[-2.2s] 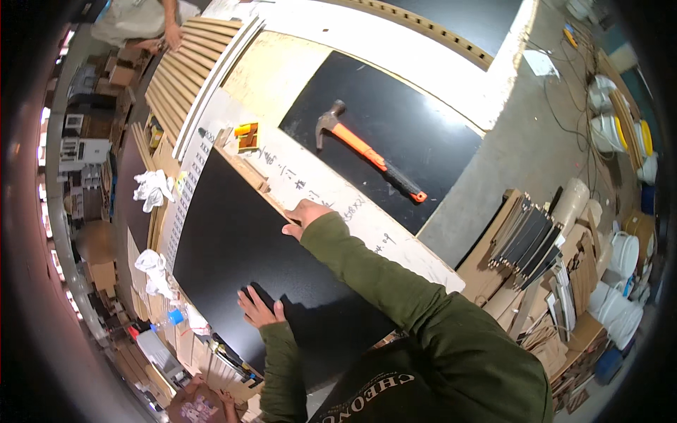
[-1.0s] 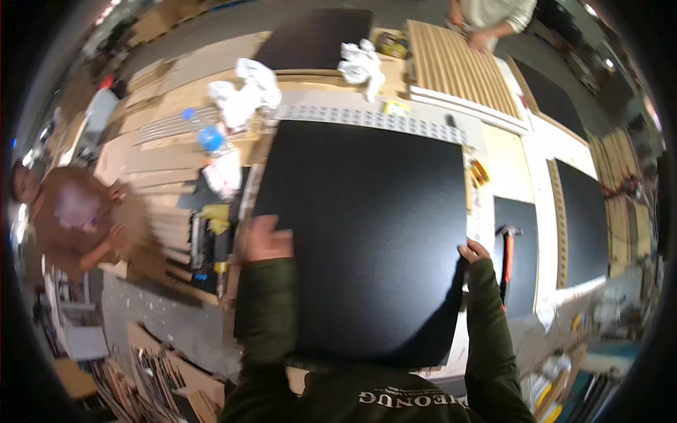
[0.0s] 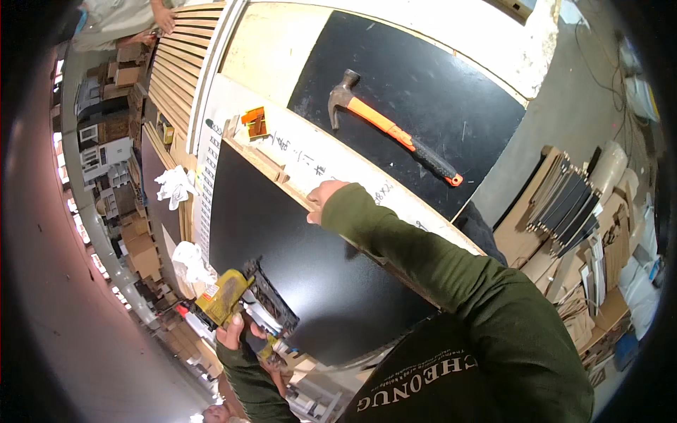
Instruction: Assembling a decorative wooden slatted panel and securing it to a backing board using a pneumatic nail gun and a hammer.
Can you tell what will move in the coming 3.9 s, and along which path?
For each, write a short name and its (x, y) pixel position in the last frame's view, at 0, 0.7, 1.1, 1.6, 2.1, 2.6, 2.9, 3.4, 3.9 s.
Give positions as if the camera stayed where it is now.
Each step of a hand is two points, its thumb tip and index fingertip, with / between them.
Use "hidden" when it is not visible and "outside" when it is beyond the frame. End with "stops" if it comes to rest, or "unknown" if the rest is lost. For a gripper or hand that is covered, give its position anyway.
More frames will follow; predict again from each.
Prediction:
yellow and black pneumatic nail gun: (241, 299) (251, 254) (265, 256) (264, 258) (265, 275) (267, 272) (271, 267) (277, 255) (277, 260)
left hand: (240, 318)/(246, 313) (256, 264)/(245, 256) (266, 253)/(264, 258) (257, 252)/(257, 259) (261, 268)/(257, 270) (266, 276)/(263, 270) (274, 271)/(269, 263) (284, 256)/(279, 253) (280, 266)/(275, 255)
right hand: (311, 216)/(318, 203) (305, 221)/(317, 209) (434, 300)/(406, 294) (430, 288)/(409, 283) (423, 299)/(405, 279) (324, 233)/(329, 218) (334, 233)/(326, 220) (334, 237)/(325, 208) (332, 239)/(325, 205)

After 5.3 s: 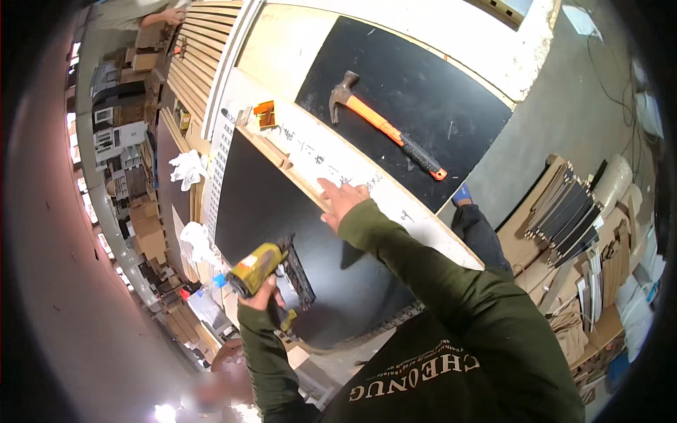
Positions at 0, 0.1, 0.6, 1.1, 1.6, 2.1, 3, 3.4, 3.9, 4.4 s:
yellow and black pneumatic nail gun: (268, 272) (278, 306) (289, 356) (319, 360) (321, 356) (316, 360) (324, 366) (326, 364) (325, 361) (320, 356)
left hand: (275, 278)/(269, 263) (283, 311)/(275, 296) (296, 361)/(289, 355) (322, 369)/(318, 356) (324, 365)/(320, 354) (319, 369)/(316, 357) (327, 372)/(322, 363) (330, 371)/(324, 360) (328, 367)/(325, 358) (323, 365)/(319, 352)
right hand: (327, 217)/(322, 184) (331, 214)/(326, 180) (309, 271)/(289, 253) (283, 270)/(258, 260) (275, 271)/(254, 265) (339, 334)/(317, 327) (335, 332)/(327, 329) (337, 334)/(330, 333) (334, 336)/(330, 334) (279, 281)/(251, 260)

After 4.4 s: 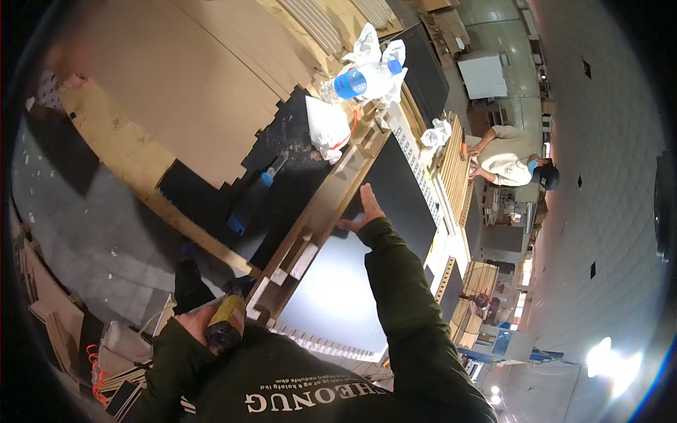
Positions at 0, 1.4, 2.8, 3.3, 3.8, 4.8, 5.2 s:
yellow and black pneumatic nail gun: (227, 319) (231, 303) (357, 181) (363, 187) (279, 257) (391, 127) (390, 122)
left hand: (225, 341)/(217, 305) (233, 335)/(221, 296) (354, 193)/(345, 174) (358, 203)/(346, 190) (286, 281)/(274, 249) (396, 127)/(385, 125) (395, 124)/(387, 121)

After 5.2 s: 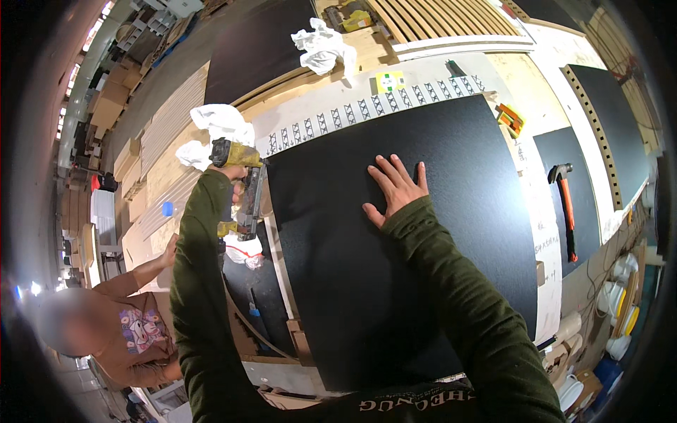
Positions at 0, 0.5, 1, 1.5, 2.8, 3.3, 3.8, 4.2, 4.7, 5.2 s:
yellow and black pneumatic nail gun: (242, 176) (248, 170) (251, 169) (252, 170) (264, 164) (277, 158) (282, 157) (289, 151) (287, 149) (304, 144)
left hand: (245, 170)/(242, 177) (251, 164)/(248, 172) (257, 164)/(251, 174) (256, 164)/(252, 174) (269, 159)/(263, 167) (286, 151)/(279, 159) (287, 150)/(280, 157) (293, 144)/(286, 153) (293, 144)/(286, 151) (312, 137)/(303, 143)

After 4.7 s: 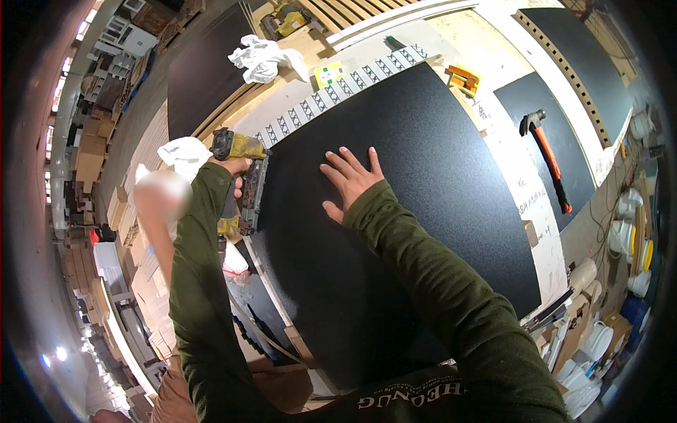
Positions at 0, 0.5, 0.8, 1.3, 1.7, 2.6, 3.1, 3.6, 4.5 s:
yellow and black pneumatic nail gun: (244, 167) (258, 159) (257, 160) (266, 150) (264, 150) (279, 140) (284, 135) (292, 131) (307, 122)
left hand: (249, 162)/(245, 170) (262, 151)/(257, 158) (261, 151)/(256, 159) (271, 142)/(266, 150) (274, 143)/(268, 149) (286, 131)/(280, 137) (295, 124)/(286, 131) (302, 122)/(291, 130) (318, 111)/(305, 119)

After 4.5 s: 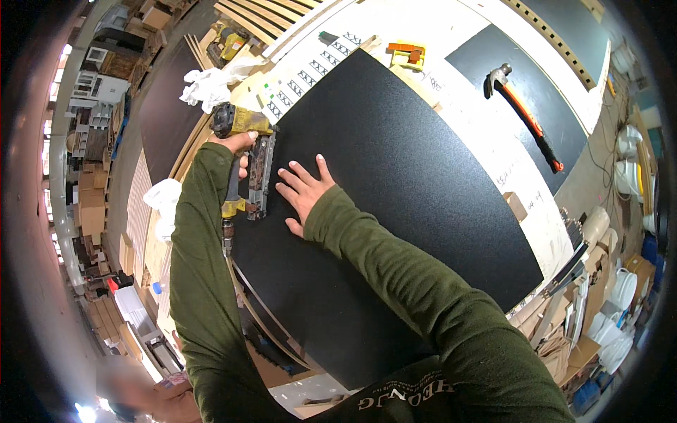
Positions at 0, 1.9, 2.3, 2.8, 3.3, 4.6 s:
yellow and black pneumatic nail gun: (250, 147) (290, 283) (258, 146) (262, 144) (262, 140) (284, 116)
left hand: (255, 134)/(249, 143) (307, 294)/(273, 259) (261, 133)/(255, 141) (265, 133)/(260, 142) (268, 128)/(262, 137) (287, 99)/(278, 114)

